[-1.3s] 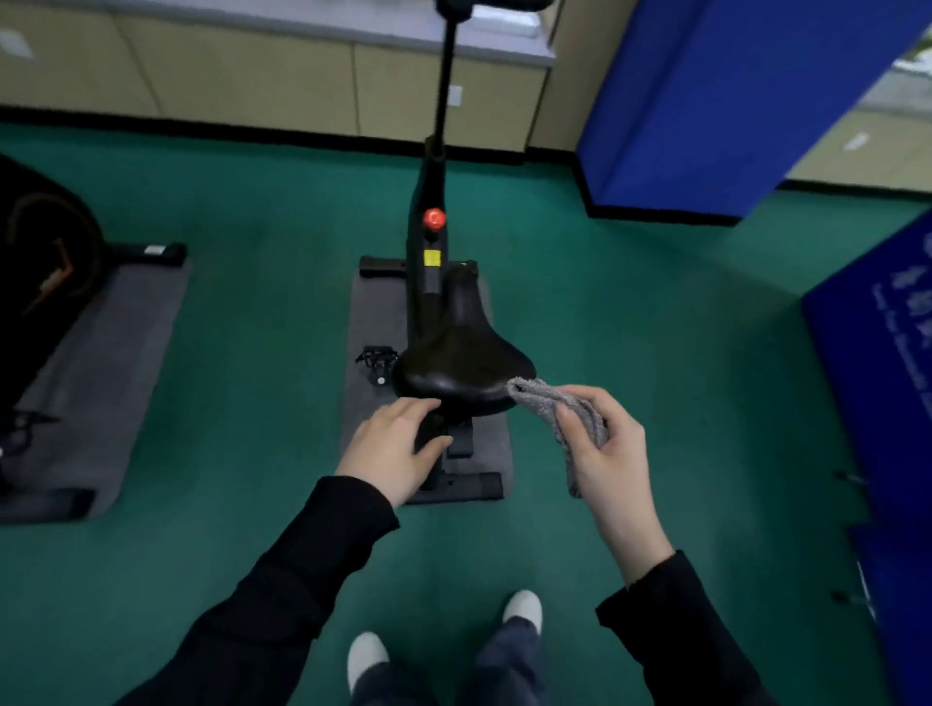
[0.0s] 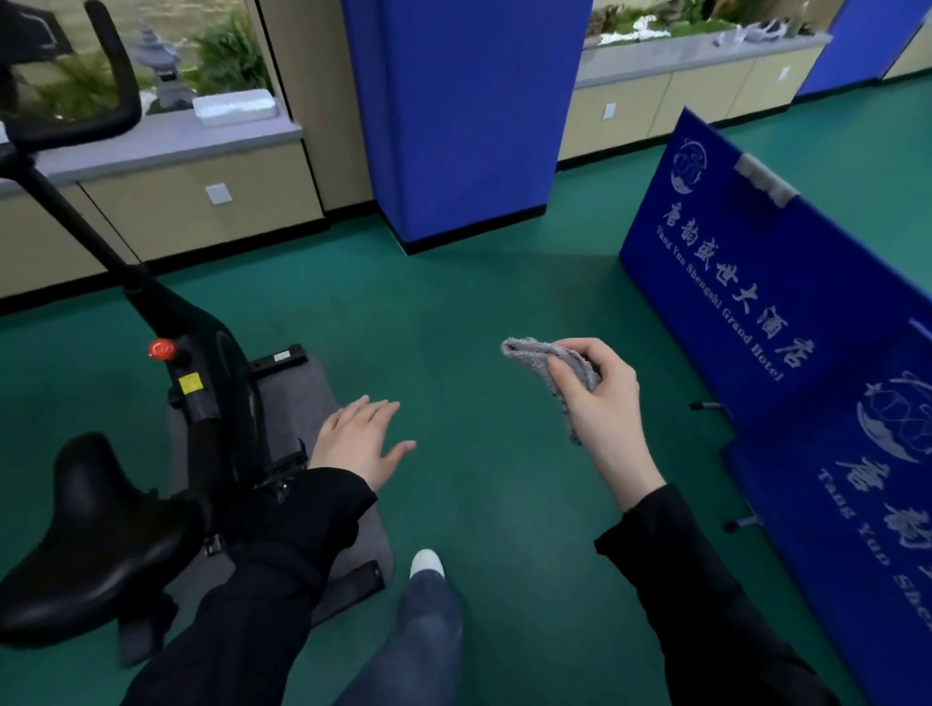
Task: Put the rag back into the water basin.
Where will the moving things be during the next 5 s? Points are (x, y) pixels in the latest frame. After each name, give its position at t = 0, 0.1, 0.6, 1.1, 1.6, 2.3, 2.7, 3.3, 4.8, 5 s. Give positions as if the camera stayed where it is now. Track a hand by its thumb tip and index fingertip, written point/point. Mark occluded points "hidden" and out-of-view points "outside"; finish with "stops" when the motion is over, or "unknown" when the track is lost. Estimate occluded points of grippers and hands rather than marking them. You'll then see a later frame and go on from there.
gray rag: (555, 367) (528, 326) (441, 226) (472, 141) (423, 117) (335, 83) (317, 49) (270, 34) outside outside
left hand: (413, 434)/(394, 393) (404, 402)/(387, 368) (359, 313)/(340, 293) (402, 211)/(378, 200) (382, 185)/(363, 179) (311, 151)/(295, 155) (301, 103)/(282, 105) (250, 72)/(229, 70) (181, 17)/(170, 18) (183, 15)/(175, 17)
right hand: (554, 362)/(549, 358) (527, 321)/(522, 317) (437, 223)/(435, 219) (469, 137)/(467, 135) (420, 113)/(417, 112) (332, 81)/(330, 80) (315, 46)/(312, 46) (267, 32)/(264, 30) outside outside

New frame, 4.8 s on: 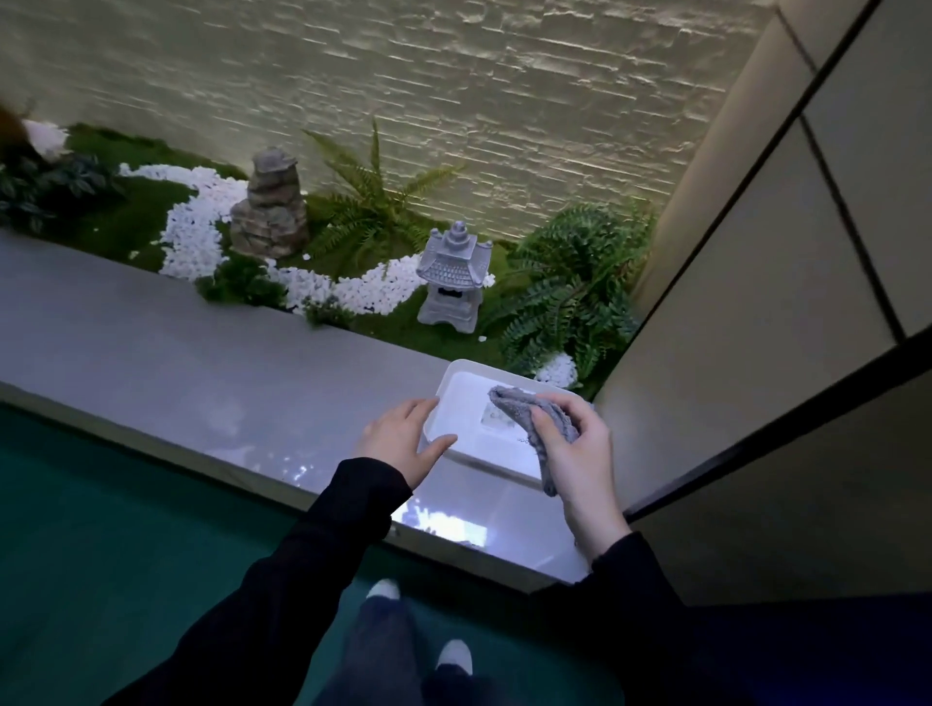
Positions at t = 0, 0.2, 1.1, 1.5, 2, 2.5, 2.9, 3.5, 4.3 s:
gray rag: (534, 418) (537, 383) (457, 306) (475, 318) (496, 346) (515, 373) (511, 407) (503, 422) (504, 418)
left hand: (450, 429)/(434, 392) (470, 401)/(458, 369) (461, 298)/(472, 310) (470, 307)/(481, 314) (474, 315)/(484, 325) (492, 370)/(497, 368) (491, 402)/(494, 397) (485, 425)/(476, 410) (491, 421)/(488, 400)
right hand: (536, 406)/(531, 402) (538, 376)/(536, 370) (454, 296)/(462, 278) (480, 312)/(486, 296) (534, 330)/(505, 334) (543, 355)/(538, 359) (536, 397)/(535, 400) (527, 428)/(536, 427) (527, 427)/(532, 414)

